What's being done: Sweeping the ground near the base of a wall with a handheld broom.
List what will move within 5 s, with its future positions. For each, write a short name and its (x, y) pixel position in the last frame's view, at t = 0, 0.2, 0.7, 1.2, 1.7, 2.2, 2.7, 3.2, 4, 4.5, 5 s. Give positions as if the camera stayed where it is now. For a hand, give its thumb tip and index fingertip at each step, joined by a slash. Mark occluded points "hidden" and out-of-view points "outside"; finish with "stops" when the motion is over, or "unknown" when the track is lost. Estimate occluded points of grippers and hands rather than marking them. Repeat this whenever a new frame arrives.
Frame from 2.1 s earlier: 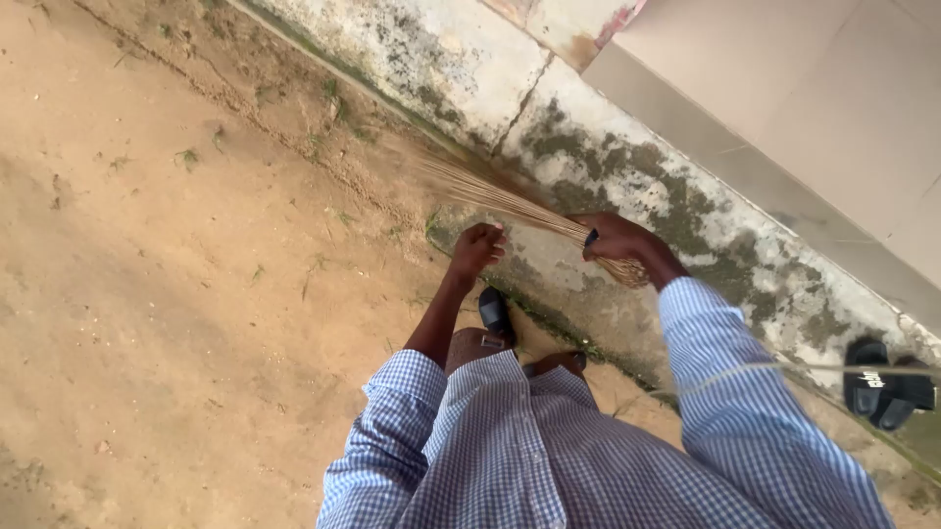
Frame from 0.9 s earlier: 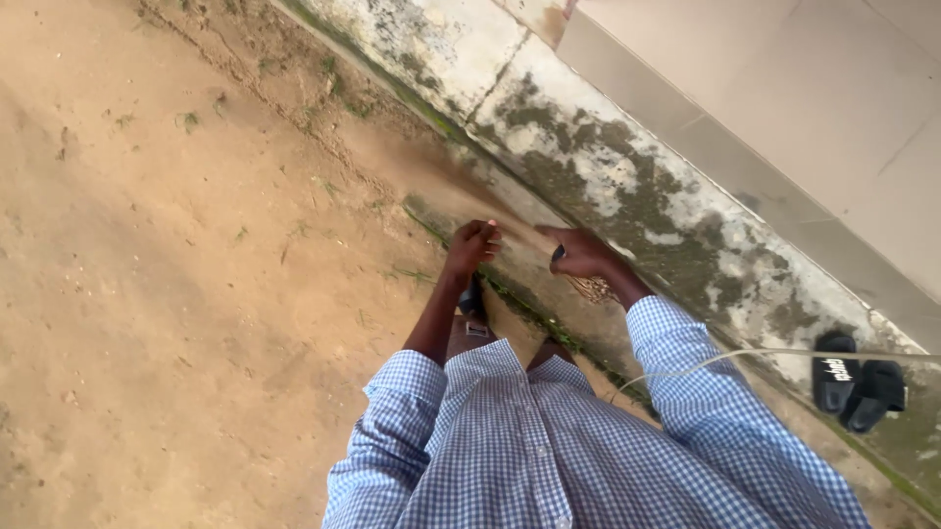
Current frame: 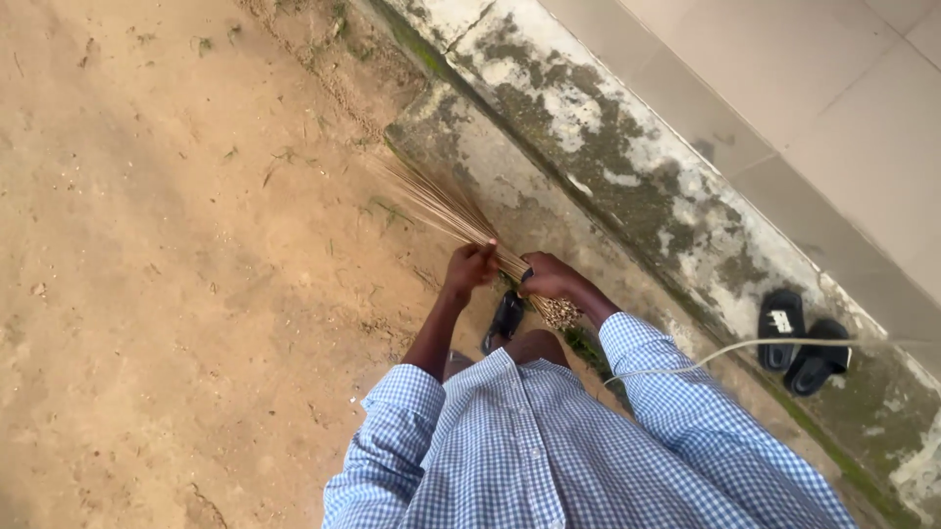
straw hand broom: (473, 232) (476, 263) (514, 327) (697, 415) (845, 520) outside (783, 500) outside (746, 488) outside (694, 494)
left hand: (493, 239)/(493, 258) (508, 280)/(505, 305) (538, 358)/(540, 354) (703, 467)/(695, 460) outside outside outside outside outside outside outside
right hand: (522, 294)/(522, 265) (515, 324)/(518, 297) (539, 412)/(546, 361) (685, 503)/(690, 450) outside outside outside/(759, 522) outside outside/(742, 521) outside outside

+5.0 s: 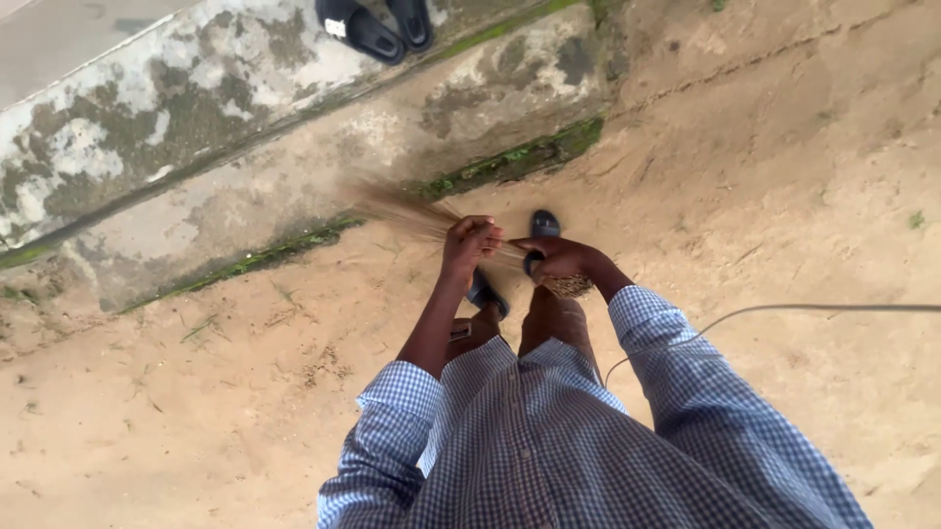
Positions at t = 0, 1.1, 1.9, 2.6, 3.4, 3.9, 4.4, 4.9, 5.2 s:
straw hand broom: (448, 231) (598, 104) (492, 155) (453, 181) (439, 216) (467, 222) (529, 162) (505, 161) (399, 235)
left hand: (490, 221)/(493, 221) (550, 153)/(552, 154) (516, 169)/(518, 172) (480, 204)/(482, 202) (461, 239)/(465, 234) (456, 257)/(458, 253) (445, 251)/(449, 252) (428, 260)/(431, 258) (392, 277)/(399, 274)
right hand: (535, 284)/(512, 239) (591, 172)/(599, 146) (540, 203)/(526, 177) (503, 229)/(491, 207) (511, 266)/(491, 224) (502, 265)/(499, 233) (531, 223)/(530, 213) (502, 229)/(503, 209) (437, 276)/(431, 256)

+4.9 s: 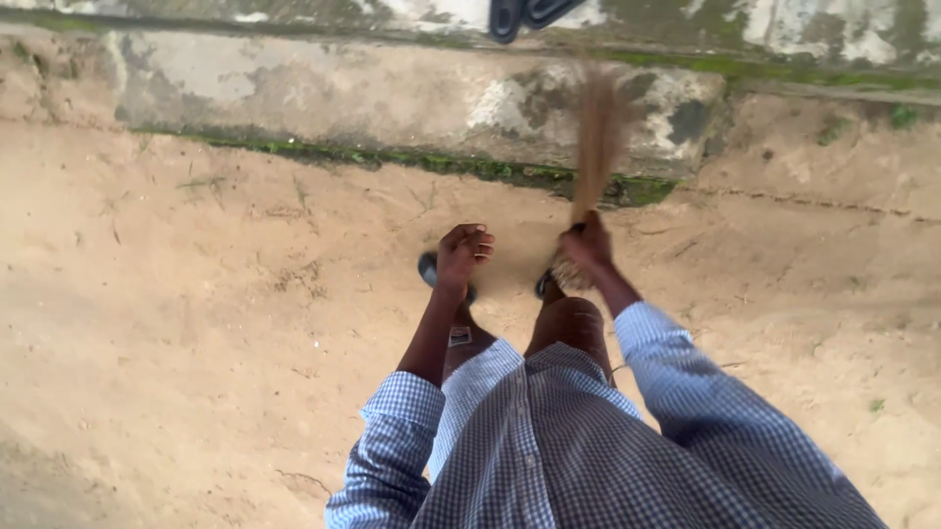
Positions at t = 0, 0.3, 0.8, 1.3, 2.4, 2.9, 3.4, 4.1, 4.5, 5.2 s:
straw hand broom: (591, 176) (458, 192) (512, 189) (478, 165) (480, 128) (477, 151) (399, 152) (400, 152) (299, 184) (177, 165)
left hand: (482, 229)/(484, 229) (443, 228)/(448, 228) (359, 234)/(366, 235) (359, 210)/(366, 212) (400, 156)/(406, 158) (353, 187)/(358, 187) (277, 194)/(283, 196) (274, 180)/(281, 180) (249, 180)/(256, 182) (233, 156)/(264, 144)
right hand: (556, 235)/(565, 218) (474, 248)/(475, 226) (488, 238)/(503, 227) (468, 235)/(483, 212) (463, 190)/(474, 166) (454, 217)/(475, 202) (390, 228)/(408, 198) (385, 226)/(399, 190) (308, 235)/(320, 212) (63, 198)/(118, 191)

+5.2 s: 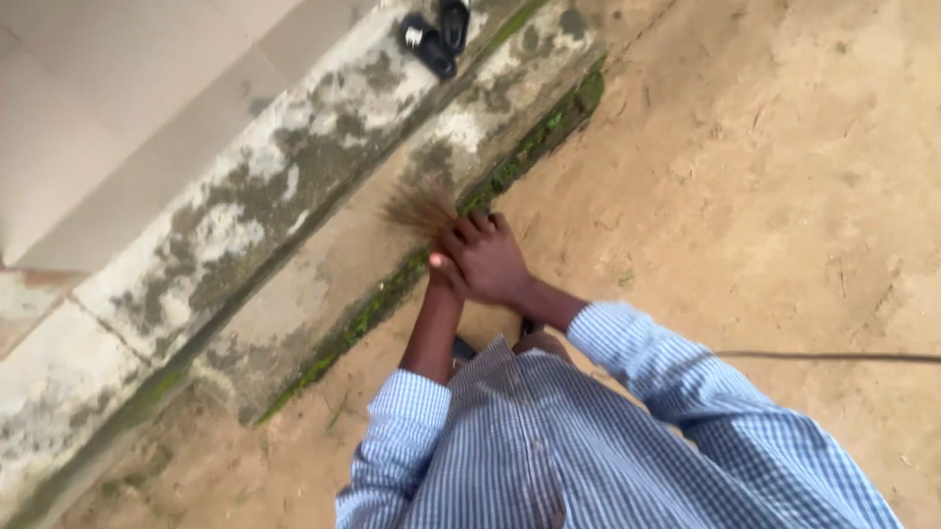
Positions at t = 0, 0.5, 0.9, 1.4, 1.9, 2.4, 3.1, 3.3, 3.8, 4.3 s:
straw hand broom: (438, 225) (438, 230) (426, 232) (397, 228) (383, 239) (389, 226) (402, 169) (400, 164) (403, 159) (398, 143)
left hand: (440, 219)/(448, 195) (435, 232)/(466, 214) (423, 225)/(443, 215) (403, 223)/(427, 217) (372, 266)/(391, 227) (382, 238)/(418, 214) (419, 183)/(429, 173) (425, 176)/(442, 168) (431, 175)/(441, 164) (429, 158)/(445, 147)
right hand: (433, 261)/(447, 237) (442, 250)/(466, 237) (417, 237)/(434, 236) (383, 248)/(404, 241) (375, 274)/(384, 224) (379, 243)/(399, 214) (428, 141)/(419, 157) (433, 148)/(426, 160) (444, 147)/(437, 151) (438, 119)/(439, 127)

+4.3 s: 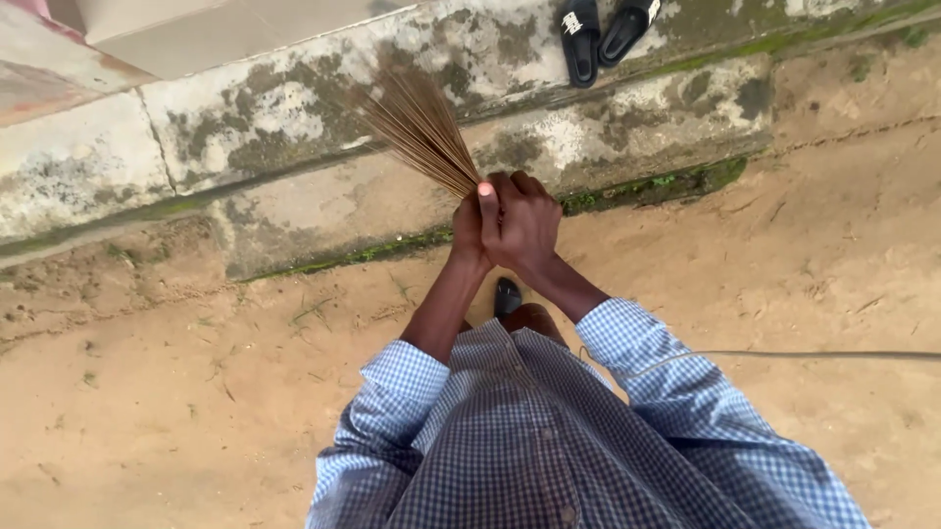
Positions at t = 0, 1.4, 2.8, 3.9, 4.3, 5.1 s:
straw hand broom: (448, 165) (542, 200) (425, 228) (488, 253) (418, 238) (407, 280)
left hand: (479, 186)/(500, 185) (478, 230)/(469, 229) (400, 296)/(400, 296) (374, 318)/(377, 317) (405, 305)/(406, 302) (376, 328)/(379, 327)
right hand: (487, 183)/(490, 181) (542, 244)/(547, 229) (457, 281)/(457, 243) (477, 303)/(491, 271) (453, 319)/(444, 272) (452, 324)/(441, 288)

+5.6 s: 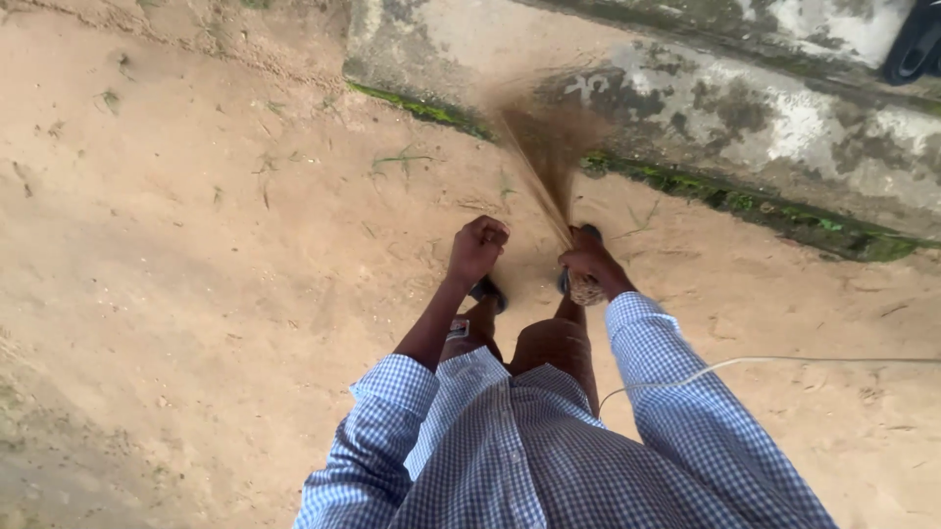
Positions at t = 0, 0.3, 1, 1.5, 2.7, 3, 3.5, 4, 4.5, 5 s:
straw hand broom: (553, 194) (583, 164) (577, 126) (503, 87) (373, 130) (513, 128) (452, 117) (432, 96) (434, 89) (443, 93)
left hand: (505, 231)/(505, 231) (493, 215)/(495, 214) (504, 148)/(511, 143) (490, 129)/(495, 124) (359, 173)/(366, 170) (366, 178)/(371, 175) (389, 144)/(395, 139) (393, 124)/(398, 124) (379, 126)/(382, 127) (330, 131)/(334, 130)
right hand: (561, 258)/(571, 232) (574, 245)/(588, 206) (557, 188)/(563, 173) (530, 161)/(528, 130) (392, 198)/(399, 170) (476, 187)/(495, 175) (454, 201)/(471, 161) (459, 166)/(466, 127) (444, 159)/(452, 124) (418, 156)/(428, 145)

